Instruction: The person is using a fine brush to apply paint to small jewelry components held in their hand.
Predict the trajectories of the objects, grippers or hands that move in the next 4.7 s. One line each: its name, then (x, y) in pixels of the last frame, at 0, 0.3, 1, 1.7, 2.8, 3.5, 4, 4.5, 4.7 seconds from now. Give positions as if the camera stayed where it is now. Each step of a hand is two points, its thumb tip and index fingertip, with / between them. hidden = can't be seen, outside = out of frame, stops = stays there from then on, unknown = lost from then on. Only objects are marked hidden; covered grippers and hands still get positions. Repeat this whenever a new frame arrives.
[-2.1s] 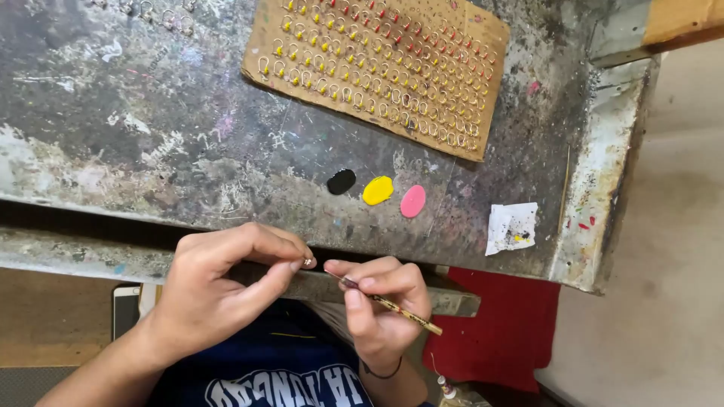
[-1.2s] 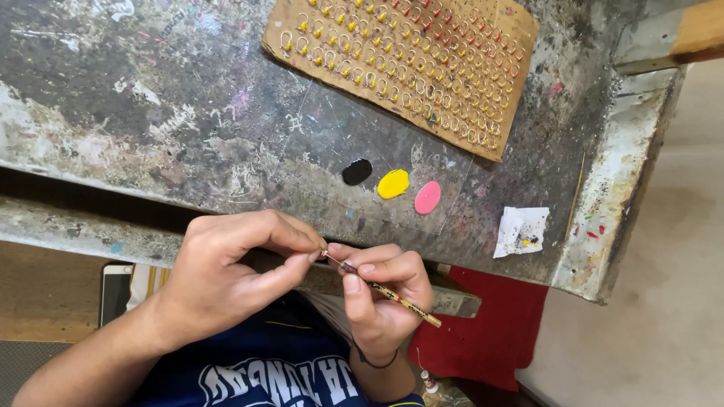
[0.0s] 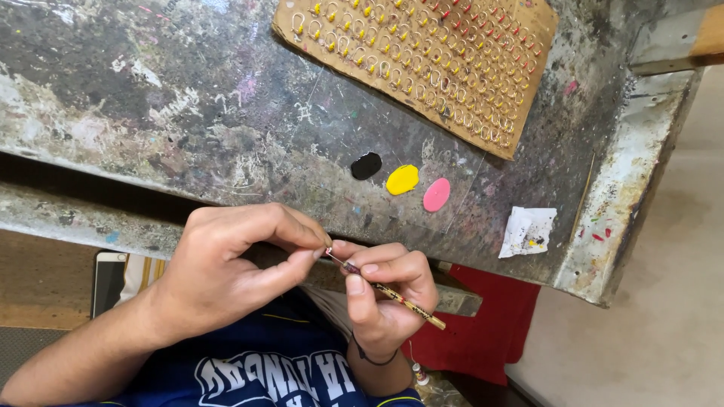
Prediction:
fine brush with patterned gold handle: (391, 294) (391, 293) (392, 292) (392, 294) (390, 294) (492, 331) (541, 298) (558, 335) (526, 299)
small metal jewelry piece: (328, 250) (328, 249) (329, 250) (328, 251) (325, 250) (316, 251) (303, 253) (324, 253) (324, 258)
left hand: (317, 250)/(316, 251) (320, 248)/(315, 251) (319, 247)/(315, 251) (316, 248)/(315, 250) (315, 250)/(313, 250) (302, 247)/(306, 254) (294, 247)/(297, 249) (315, 250)/(316, 248) (316, 252)/(314, 258)
right hand: (353, 273)/(371, 276) (354, 272)/(370, 276) (356, 271)/(371, 276) (354, 275)/(369, 277) (354, 275)/(369, 277) (470, 290)/(489, 301) (537, 266)/(543, 275) (559, 305)/(559, 295) (521, 267)/(525, 250)

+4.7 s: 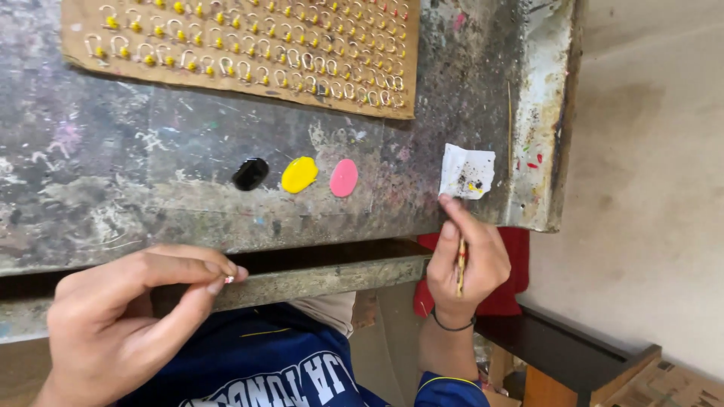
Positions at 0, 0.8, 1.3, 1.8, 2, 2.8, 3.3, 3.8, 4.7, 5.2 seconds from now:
fine brush with patterned gold handle: (463, 251) (387, 218) (396, 219) (316, 302) (309, 299) (305, 295) (365, 291) (384, 216) (318, 308) (304, 301)
small metal jewelry piece: (228, 279) (225, 281) (218, 281) (215, 279) (215, 278) (215, 278) (215, 280) (221, 281) (211, 283) (213, 279)
left hand: (218, 277)/(216, 283) (213, 280)/(215, 288) (207, 279)/(206, 288) (206, 276)/(201, 286) (208, 277)/(203, 286) (207, 276)/(201, 285) (204, 279)/(198, 289) (209, 283)/(204, 293) (202, 284)/(192, 293) (203, 281)/(190, 291)
right hand: (450, 221)/(452, 202) (357, 200)/(362, 202) (369, 206)/(375, 203) (270, 288)/(293, 289) (264, 287)/(285, 289) (260, 285)/(282, 284) (320, 266)/(335, 265) (347, 193)/(350, 195) (275, 293)/(300, 292) (259, 291)/(281, 289)

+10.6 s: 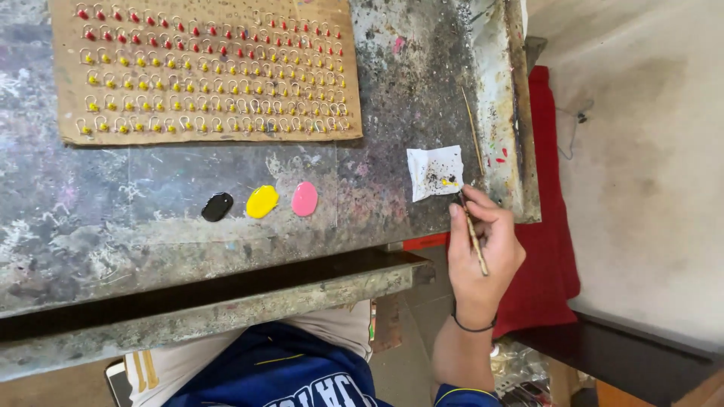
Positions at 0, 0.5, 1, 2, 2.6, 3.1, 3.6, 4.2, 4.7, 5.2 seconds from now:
fine brush with patterned gold handle: (473, 234) (481, 258) (467, 247) (434, 283) (373, 252) (364, 239) (381, 239) (298, 317) (293, 311) (291, 311)
small metal jewelry piece: hidden hidden hidden (1, 99) (69, 322) (182, 327) (205, 307) (211, 298) stops
paint-stained white tissue: (436, 172) (436, 172) (452, 162) stops
right hand: (459, 208)/(469, 214) (457, 226)/(462, 220) (446, 214)/(451, 202) (421, 267)/(413, 247) (348, 236)/(351, 235) (338, 227)/(342, 229) (356, 224)/(362, 224) (261, 308)/(277, 305) (254, 303)/(272, 303) (250, 304)/(269, 302)

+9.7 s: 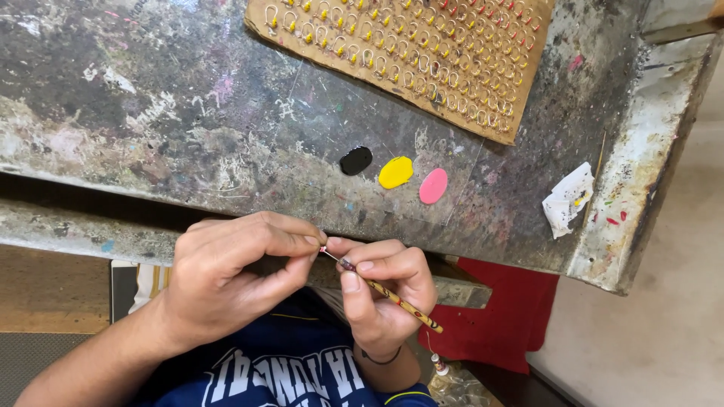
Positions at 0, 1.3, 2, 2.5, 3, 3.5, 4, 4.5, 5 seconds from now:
fine brush with patterned gold handle: (389, 294) (554, 278) (531, 297) (480, 230) (481, 228) (478, 222) (453, 311) (381, 302) (380, 299)
small metal jewelry piece: (324, 249) (313, 256) (309, 258) (306, 258) (307, 256) (309, 255) (310, 250) (315, 250) (316, 249)
paint-stained white tissue: (568, 199) (583, 202) (575, 200) stops
left hand: (317, 250)/(309, 252) (303, 256)/(299, 260) (297, 254)/(298, 261) (298, 252)/(292, 262) (301, 251)/(292, 263) (301, 252)/(295, 260) (304, 248)/(294, 256) stops
right hand: (349, 270)/(366, 273) (551, 250)/(557, 259) (503, 263)/(519, 267) (449, 200)/(452, 206) (448, 197)/(452, 202) (445, 192)/(447, 198) (420, 284)/(431, 281) (341, 275)/(365, 284) (340, 273)/(363, 280)

